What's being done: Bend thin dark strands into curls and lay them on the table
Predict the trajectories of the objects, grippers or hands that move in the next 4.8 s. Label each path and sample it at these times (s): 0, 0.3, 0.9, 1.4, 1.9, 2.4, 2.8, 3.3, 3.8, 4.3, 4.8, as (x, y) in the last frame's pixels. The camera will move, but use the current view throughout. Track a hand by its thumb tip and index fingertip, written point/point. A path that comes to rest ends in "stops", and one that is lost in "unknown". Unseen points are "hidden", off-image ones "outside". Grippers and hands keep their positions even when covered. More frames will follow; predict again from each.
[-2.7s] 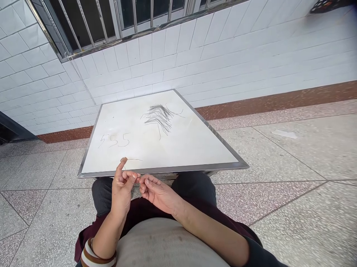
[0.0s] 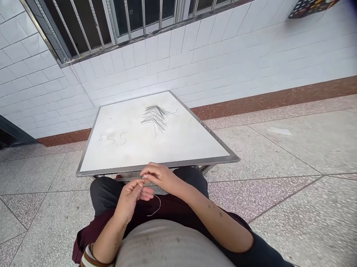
thin dark wire strand: (151, 194) (149, 203) (148, 209) (145, 205) (142, 201) (142, 200) (143, 199) (142, 197) (134, 195) (133, 196) (136, 196)
left hand: (143, 181)/(148, 182) (144, 185)/(149, 191) (147, 191)/(155, 198) (141, 184)/(149, 188) (137, 181)/(144, 189) (137, 182)/(144, 188) (139, 183)/(145, 186) (137, 181)/(143, 184) (132, 179)/(138, 179) (132, 181)/(136, 179) (133, 178)/(140, 180)
right hand: (145, 175)/(141, 177) (145, 183)/(141, 185) (147, 185)/(151, 195) (140, 180)/(141, 184) (133, 179)/(136, 183) (133, 179)/(133, 183) (137, 177)/(135, 181) (135, 176)/(134, 182) (146, 166)/(139, 164) (135, 174)/(131, 176) (135, 173)/(133, 177)

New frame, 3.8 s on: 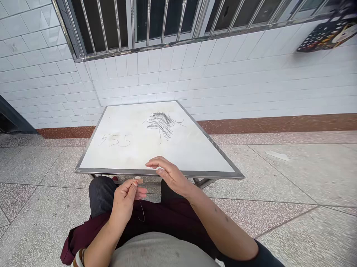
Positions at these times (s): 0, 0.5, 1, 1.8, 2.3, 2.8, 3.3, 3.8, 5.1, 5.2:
thin dark wire strand: (139, 197) (137, 198) (140, 199) (137, 196) (138, 188) (139, 181) (135, 177) (137, 181) stops
left hand: (138, 180)/(143, 181) (138, 183)/(141, 181) (139, 180)/(145, 183) (135, 179)/(139, 177) (137, 178)/(137, 172) (138, 179)/(138, 170) (139, 176)/(137, 170) (140, 175)/(138, 170) (138, 179)/(135, 163) (138, 178)/(135, 163)
right hand: (157, 168)/(147, 166) (141, 176)/(136, 177) (142, 175)/(138, 178) (142, 191)/(139, 196) (141, 185)/(139, 188) (143, 175)/(145, 181) (139, 180)/(137, 177) (137, 185)/(140, 190) (141, 185)/(139, 189) (141, 185)/(139, 189)

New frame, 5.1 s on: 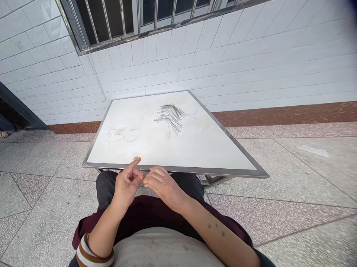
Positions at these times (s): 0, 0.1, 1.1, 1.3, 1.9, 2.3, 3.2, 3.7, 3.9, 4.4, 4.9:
thin dark wire strand: (143, 178) (143, 178) (143, 178) (142, 178) (142, 178) (142, 181) (141, 178) (144, 185) (145, 185) stops
left hand: (143, 176)/(140, 160) (143, 176)/(140, 159) (143, 176)/(140, 161) (142, 176)/(139, 160) (139, 179)/(141, 160) (141, 184)/(143, 163) (141, 179)/(139, 161) (144, 186)/(145, 167) (145, 184)/(144, 167) (145, 183)/(141, 169) (146, 178)/(139, 166)
right hand: (146, 183)/(144, 186) (147, 183)/(144, 187) (147, 180)/(143, 184) (145, 180)/(144, 183) (147, 180)/(143, 183) (146, 182)/(145, 186) (148, 182)/(140, 180) (149, 185)/(147, 189) (150, 185)/(148, 188) (149, 184)/(145, 184) (148, 180)/(147, 183)

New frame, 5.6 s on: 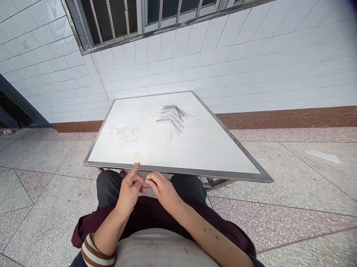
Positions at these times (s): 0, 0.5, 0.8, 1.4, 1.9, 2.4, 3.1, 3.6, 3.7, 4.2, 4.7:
thin dark wire strand: (144, 182) (146, 178) (146, 177) (147, 175) (145, 179) (147, 166) (147, 165) (147, 169) (147, 168) (151, 169) (151, 172)
left hand: (145, 177)/(139, 164) (141, 174)/(135, 162) (141, 172)/(136, 162) (140, 171)/(138, 163) (144, 174)/(141, 165) (144, 178)/(142, 166) (148, 184)/(146, 168) (148, 188)/(143, 171) (148, 190)/(143, 172) (151, 193)/(144, 173) (139, 180)/(132, 167)
right hand: (149, 179)/(148, 184) (153, 173)/(151, 179) (157, 173)/(151, 179) (156, 174)/(154, 182) (148, 179)/(149, 182) (151, 165)/(150, 168) (147, 165)/(148, 168) (150, 171)/(148, 172) (150, 170)/(148, 172) (154, 170)/(151, 172) (153, 173)/(150, 176)

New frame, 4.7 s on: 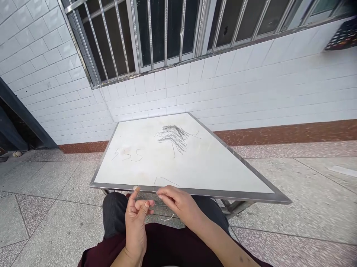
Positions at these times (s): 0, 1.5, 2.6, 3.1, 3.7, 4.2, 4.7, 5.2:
thin dark wire strand: (158, 193) (147, 164) (147, 156) (148, 156) (150, 156) (150, 156) (149, 156) (148, 158)
left hand: (146, 201)/(138, 188) (122, 192)/(121, 186) (115, 200)/(113, 193) (116, 199)/(113, 193) (115, 198)/(112, 193) (116, 198)/(113, 192) (116, 198)/(114, 193) (121, 187)/(117, 183)
right hand: (160, 194)/(157, 197) (150, 166)/(149, 167) (153, 151)/(152, 150) (151, 157)/(149, 157) (162, 145)/(159, 146) (156, 146)/(155, 149) (151, 156)/(150, 158) (151, 158)/(148, 160)

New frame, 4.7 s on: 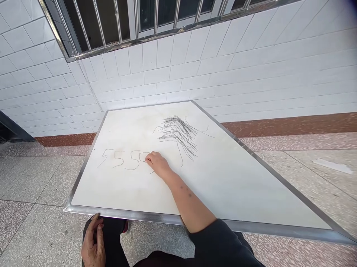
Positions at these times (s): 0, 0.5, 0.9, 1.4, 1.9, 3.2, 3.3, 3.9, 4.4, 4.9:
thin dark wire strand: (146, 161) (147, 171) (139, 214) (139, 242) (140, 242) (146, 254) (146, 259) (144, 255) (141, 256) (137, 261)
left hand: (101, 227)/(98, 216) (105, 220)/(101, 209) (135, 210)/(130, 195) (132, 236)/(126, 213) (136, 245)/(127, 212) (141, 245)/(128, 206) (142, 251)/(129, 208) (141, 257)/(126, 210) (137, 254)/(127, 212) (131, 253)/(123, 216)
right hand: (147, 161)/(147, 163) (150, 170)/(145, 172) (145, 213)/(139, 215) (149, 238)/(143, 238) (155, 242)/(143, 240) (158, 246)/(151, 255) (159, 250)/(151, 260) (159, 253)/(149, 250) (156, 256)/(152, 253) (149, 257)/(141, 255)

